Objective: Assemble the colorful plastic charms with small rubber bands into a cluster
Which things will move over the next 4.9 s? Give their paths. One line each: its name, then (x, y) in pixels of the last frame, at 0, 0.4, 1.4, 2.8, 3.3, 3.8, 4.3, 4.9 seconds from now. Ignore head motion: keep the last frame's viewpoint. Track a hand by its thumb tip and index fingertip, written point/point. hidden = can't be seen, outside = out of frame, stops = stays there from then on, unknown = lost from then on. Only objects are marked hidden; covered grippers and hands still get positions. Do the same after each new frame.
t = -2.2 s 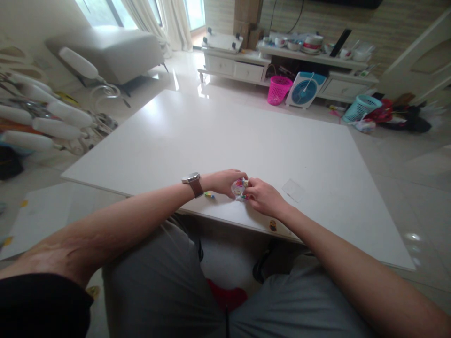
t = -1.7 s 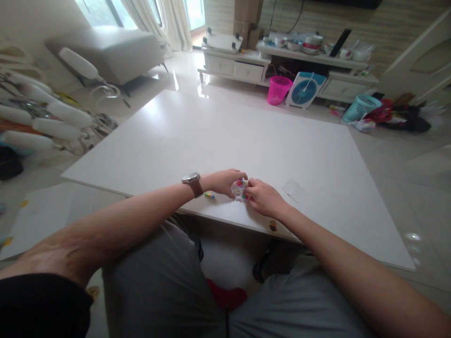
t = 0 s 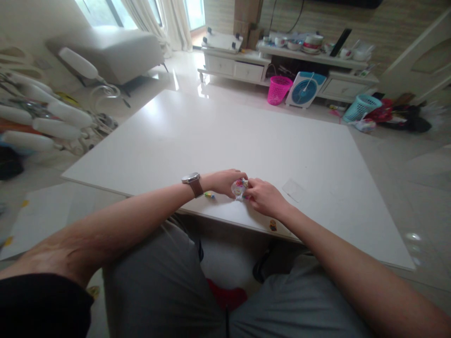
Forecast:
left hand: (238, 197)/(246, 184) (238, 197)/(247, 185) (238, 198)/(246, 184) (235, 199)/(246, 178) (221, 196)/(225, 192) (215, 190)/(221, 190) (222, 195)/(221, 194) (211, 201)/(216, 196)

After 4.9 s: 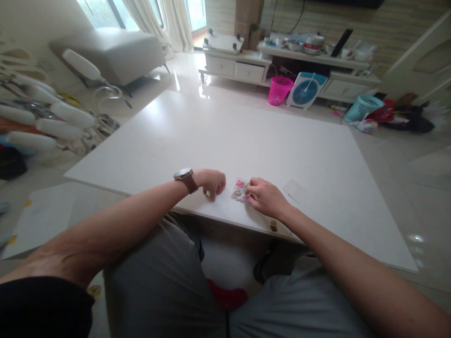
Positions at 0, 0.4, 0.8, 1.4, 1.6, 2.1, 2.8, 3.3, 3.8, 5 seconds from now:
left hand: (212, 201)/(217, 196) (213, 198)/(218, 198) (214, 191)/(219, 192) (215, 190)/(221, 192) (217, 187)/(224, 188) (218, 187)/(226, 186) (239, 194)/(244, 187) (242, 194)/(248, 186) (231, 181)/(235, 181) (217, 195)/(224, 193)
right hand: (247, 196)/(249, 198) (247, 196)/(249, 199) (248, 197)/(249, 199) (247, 197)/(249, 199) (247, 196)/(249, 199) (248, 197)/(249, 200) (245, 197)/(241, 192) (247, 196)/(245, 194) (247, 197)/(246, 195) (247, 198)/(246, 199)

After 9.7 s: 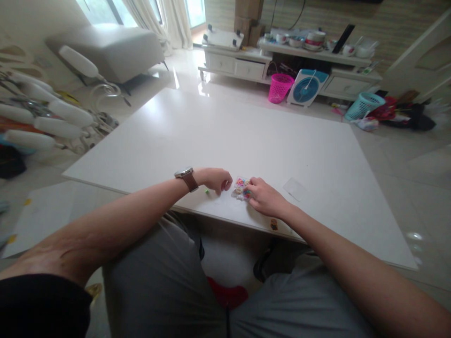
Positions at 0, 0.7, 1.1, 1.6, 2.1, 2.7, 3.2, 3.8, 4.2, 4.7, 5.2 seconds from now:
left hand: (218, 193)/(226, 192) (219, 193)/(226, 192) (219, 193)/(226, 192) (218, 193)/(225, 192) (218, 193)/(226, 191) (218, 193)/(226, 191) (218, 192)/(226, 192) (219, 190)/(228, 188) (236, 184)/(243, 183) (244, 189)/(251, 188) (239, 177)/(242, 177)
right hand: (252, 198)/(245, 195) (251, 197)/(246, 195) (249, 197)/(247, 197) (250, 196)/(249, 197) (248, 196)/(248, 198) (246, 194)/(247, 193) (244, 189)/(245, 190) (244, 188)/(244, 189) (253, 178)/(252, 179) (260, 178)/(260, 178) (255, 192)/(249, 190)

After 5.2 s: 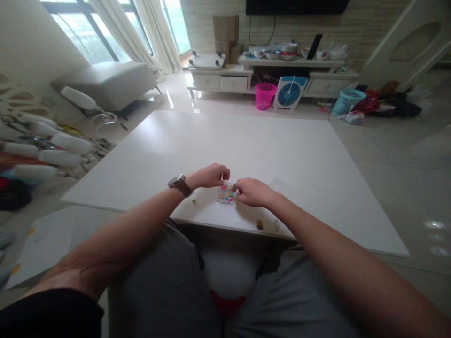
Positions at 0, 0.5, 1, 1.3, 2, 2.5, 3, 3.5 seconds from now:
clear square plastic lid: (279, 187) (279, 187) (279, 187) (279, 187) (279, 187) (279, 187) (274, 185) (249, 176)
left hand: (223, 182)/(226, 183) (215, 181)/(220, 181) (206, 190)/(201, 190) (195, 204)/(195, 197) (225, 191)/(230, 191) (224, 203)/(235, 185) (224, 202)/(232, 184) (235, 195)/(243, 166)
right hand: (238, 195)/(233, 194) (236, 201)/(233, 199) (233, 201)/(232, 199) (238, 195)/(233, 193) (248, 184)/(244, 184) (268, 178)/(268, 172) (270, 193)/(268, 179) (250, 174)/(247, 169)

